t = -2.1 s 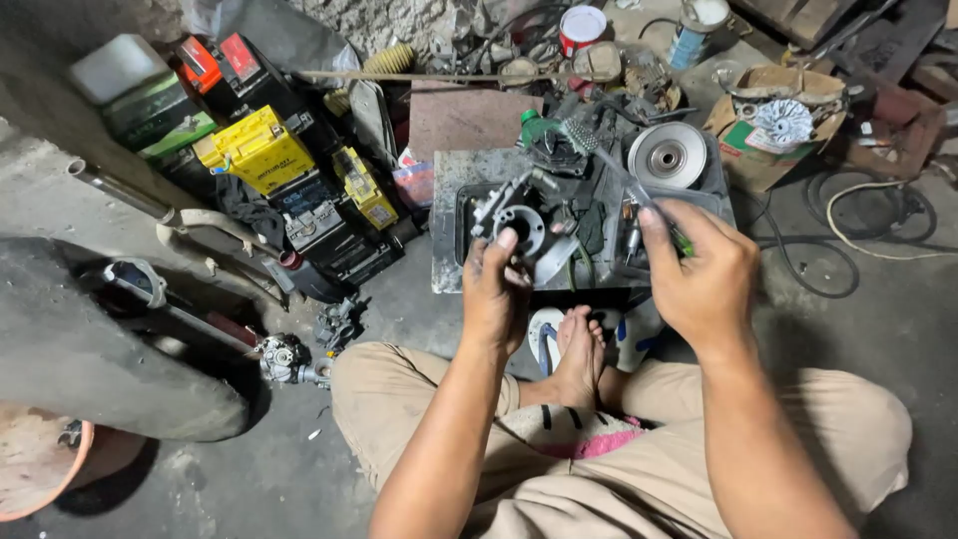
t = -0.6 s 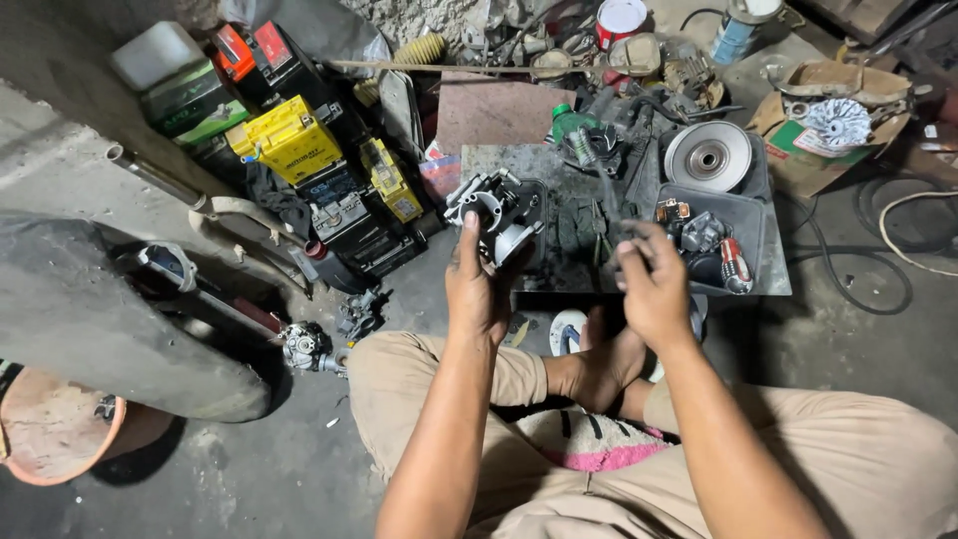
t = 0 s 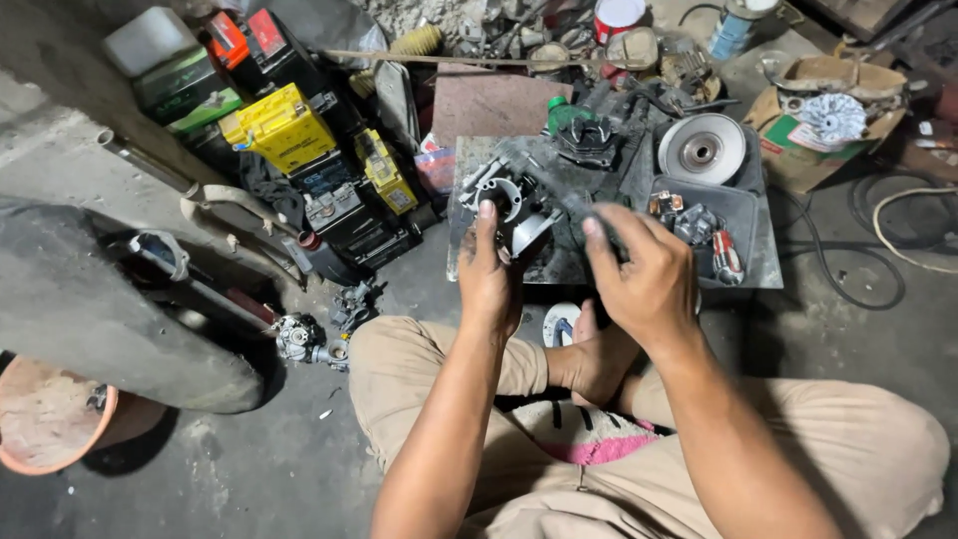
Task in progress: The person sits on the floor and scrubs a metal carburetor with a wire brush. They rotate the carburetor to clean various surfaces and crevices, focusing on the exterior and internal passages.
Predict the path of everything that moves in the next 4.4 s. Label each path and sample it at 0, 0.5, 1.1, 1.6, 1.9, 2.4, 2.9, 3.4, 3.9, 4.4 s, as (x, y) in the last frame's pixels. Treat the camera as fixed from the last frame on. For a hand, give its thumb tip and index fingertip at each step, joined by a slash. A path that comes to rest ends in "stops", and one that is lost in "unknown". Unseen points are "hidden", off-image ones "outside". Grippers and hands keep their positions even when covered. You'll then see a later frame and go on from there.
silver metal carburetor: (509, 211) (520, 216) (518, 221) (511, 220) (523, 224) (516, 229) (521, 222) (504, 220) (523, 225) (514, 221)
wire brush with green handle: (570, 199) (591, 214) (590, 209) (583, 208) (606, 209) (617, 208) (591, 211) (600, 224) (583, 232) (578, 247)
left hand: (485, 197)/(497, 204) (510, 207)/(505, 215) (502, 213)/(499, 218) (519, 216)/(504, 225) (517, 217)/(514, 222) (482, 221)/(499, 222) (522, 223)/(508, 225) (534, 233)/(467, 211) (562, 255)/(481, 195) (549, 250)/(471, 190)
right hand: (593, 226)/(590, 212) (609, 234)/(610, 220) (631, 226)/(626, 214) (621, 225)/(624, 211) (631, 226)/(633, 212) (642, 222)/(644, 208) (623, 231)/(625, 216) (634, 243)/(639, 223) (615, 262)/(613, 249) (606, 274)/(608, 264)

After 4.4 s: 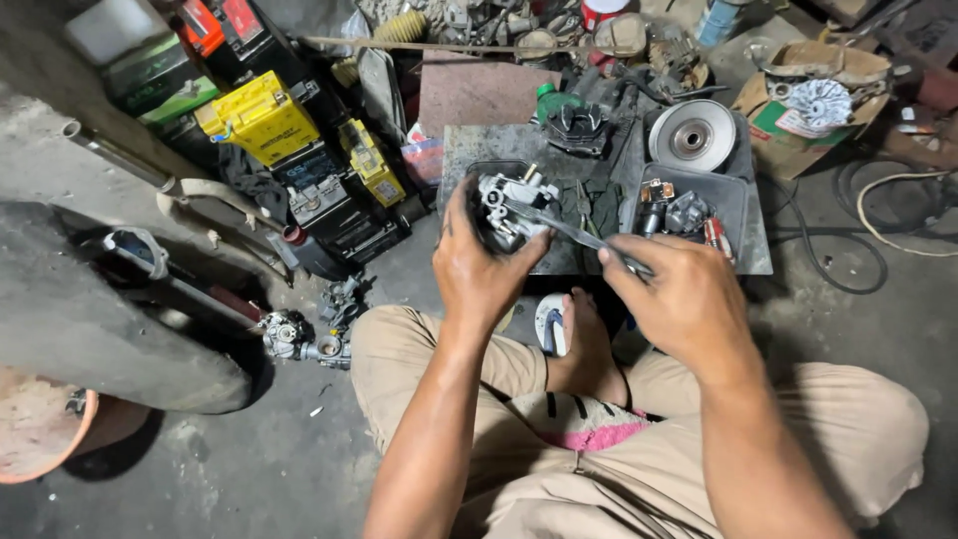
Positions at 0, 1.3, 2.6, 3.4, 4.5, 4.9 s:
wire brush with green handle: (579, 235) (619, 229) (620, 220) (630, 218) (584, 202) (580, 207)
left hand: (549, 238)/(469, 176) (551, 239)/(482, 177) (549, 229)/(470, 177) (504, 203)/(509, 220) (515, 207)/(509, 223) (511, 209)/(511, 224)
right hand: (608, 263)/(610, 252) (654, 246)/(664, 225) (648, 250)/(647, 236) (648, 241)/(650, 227) (618, 224)/(621, 211) (606, 227)/(613, 215)

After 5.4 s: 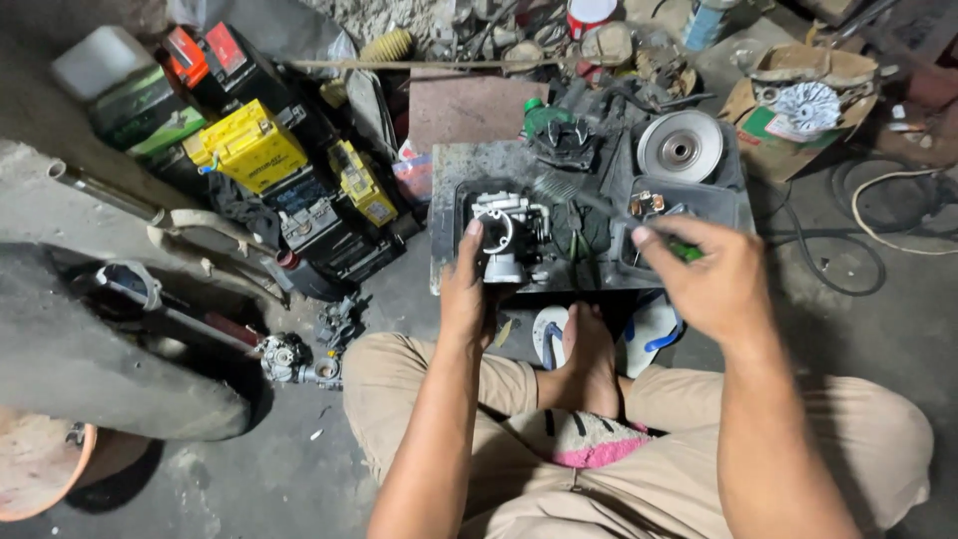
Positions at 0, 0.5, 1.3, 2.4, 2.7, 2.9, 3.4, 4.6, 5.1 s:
silver metal carburetor: (503, 234) (503, 232) (494, 230) (483, 226) (497, 226) stops
wire brush with green handle: (618, 217) (615, 232) (624, 230) (599, 265) (564, 244) stops
left hand: (472, 232)/(491, 224) (481, 235)/(497, 241) (468, 226)/(485, 235) (432, 229)/(478, 232) (458, 218)/(495, 224) (443, 218)/(487, 221) (453, 218)/(486, 217) (460, 221)/(483, 225) (467, 216)/(484, 221)
right hand: (646, 240)/(652, 224) (638, 257)/(649, 238) (651, 255)/(651, 248) (625, 280)/(638, 262) (592, 269)/(599, 261) (595, 262)/(602, 248) (596, 273)/(601, 270) stops

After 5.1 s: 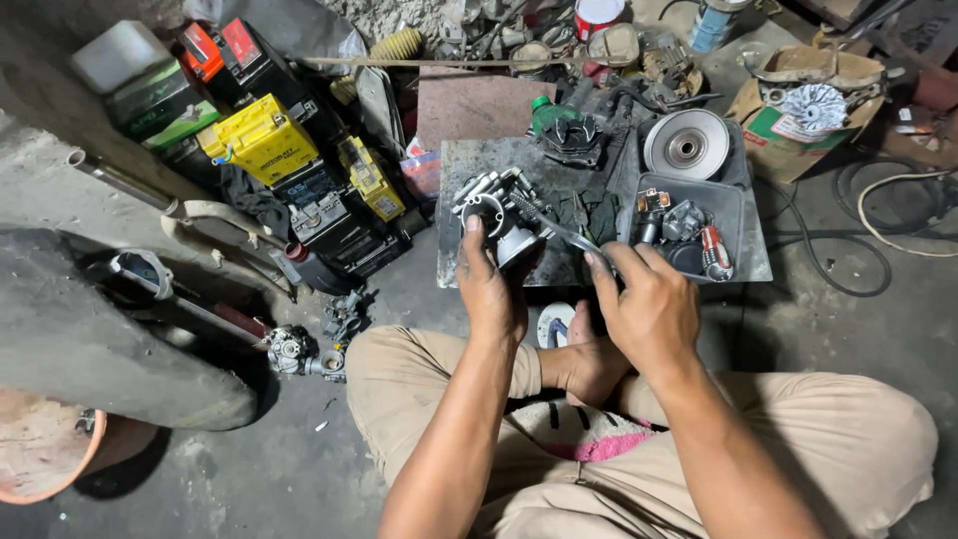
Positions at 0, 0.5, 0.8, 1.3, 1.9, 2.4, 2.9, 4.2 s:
silver metal carburetor: (498, 216) (480, 209) (477, 213) (482, 223) (502, 224) (499, 222) (490, 221) (472, 210)
wire brush with green handle: (570, 237) (572, 239) (569, 256) (541, 265) (544, 272) (541, 274) (545, 257) (552, 266)
left hand: (471, 209)/(488, 215) (438, 204)/(467, 207) (417, 200)/(471, 211) (431, 206)/(460, 211) (439, 212)/(484, 212) (440, 216)/(493, 208) (451, 231)/(478, 222) (474, 214)/(454, 206)
right hand: (596, 266)/(601, 258) (594, 266)/(588, 275) (582, 278)/(581, 266) (558, 301)/(563, 298) (550, 288)/(554, 286) (546, 281)/(548, 285) (548, 268)/(554, 269) (559, 276)/(562, 268)

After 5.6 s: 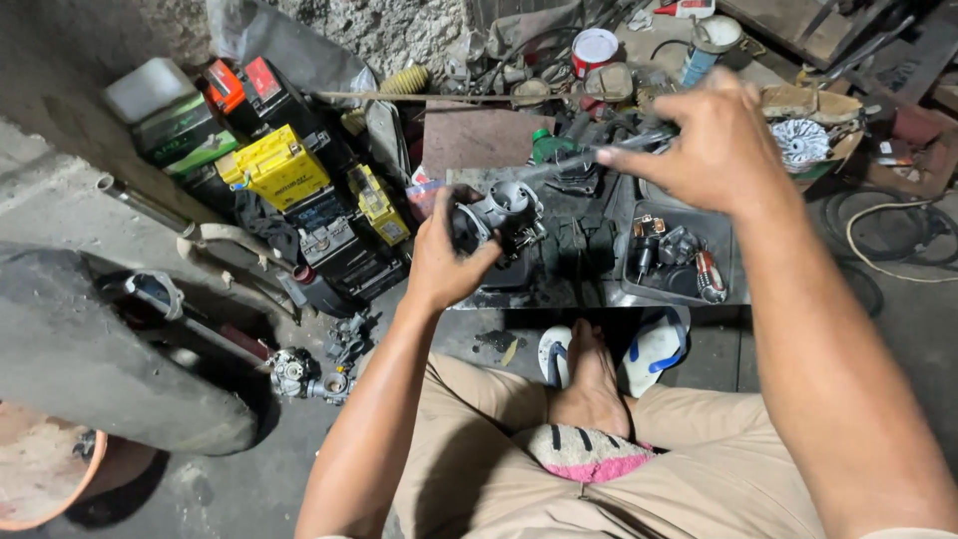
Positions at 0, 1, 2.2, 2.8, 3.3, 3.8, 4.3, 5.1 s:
silver metal carburetor: (497, 220) (499, 225) (506, 231) (501, 222) (505, 228) (501, 230) (505, 223) (516, 229)
wire brush with green handle: (599, 154) (592, 163) (577, 195) (563, 203) (569, 204) (582, 196) (578, 201) (568, 212)
left hand: (491, 246)/(468, 189) (500, 244)/(477, 206) (519, 268)/(498, 211) (519, 258)/(483, 202) (522, 267)/(496, 212) (509, 257)/(473, 207) (511, 239)/(476, 202) (531, 267)/(508, 208)
right hand: (609, 163)/(651, 109) (597, 161)/(639, 155) (595, 185)/(630, 170) (589, 204)/(622, 203) (594, 195)/(613, 191) (600, 190)/(621, 213) (611, 196)/(630, 201) (588, 215)/(602, 210)

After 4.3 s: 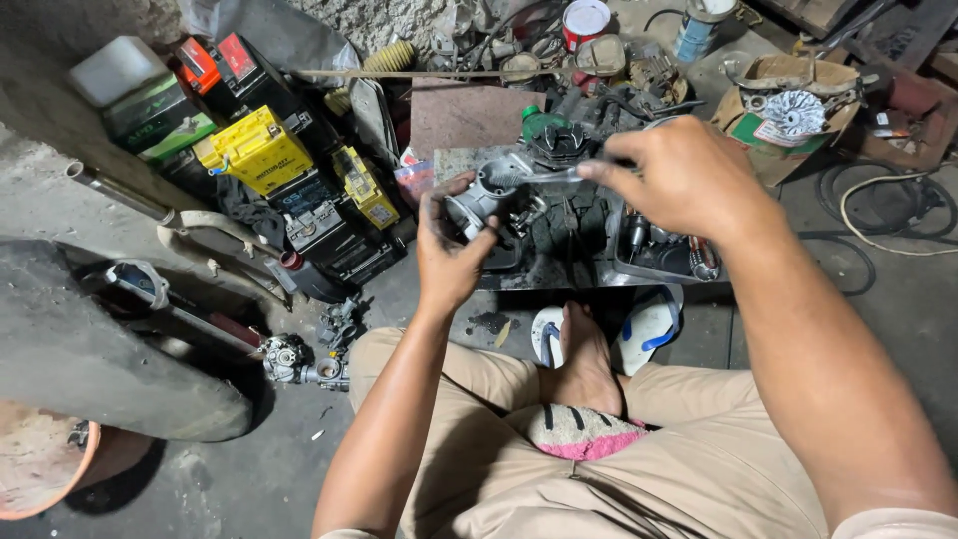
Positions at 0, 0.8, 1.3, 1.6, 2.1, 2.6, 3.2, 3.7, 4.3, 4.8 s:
silver metal carburetor: (493, 201) (504, 207) (509, 212) (512, 212) (507, 220) (492, 213) (500, 206) (517, 199) (512, 213) (493, 211)
wire brush with green handle: (566, 175) (556, 187) (567, 200) (567, 201) (573, 212) (569, 222) (561, 241) (573, 244) (559, 252) (539, 251)
left hand: (499, 217)/(462, 180) (520, 245)/(495, 185) (528, 254)/(500, 194) (529, 247)/(499, 187) (525, 250)/(492, 178) (523, 250)/(481, 187) (480, 224)/(474, 221) (495, 227)/(495, 220) (470, 191)/(499, 197) (464, 193)/(488, 192)
right hand: (600, 169)/(620, 174) (577, 189)/(591, 185) (595, 210)/(594, 194) (599, 216)/(588, 198) (589, 222)/(588, 208) (569, 234)/(568, 226) (559, 249)/(560, 245) (570, 251)/(571, 246) (557, 259)/(559, 255) (542, 260)/(541, 253)

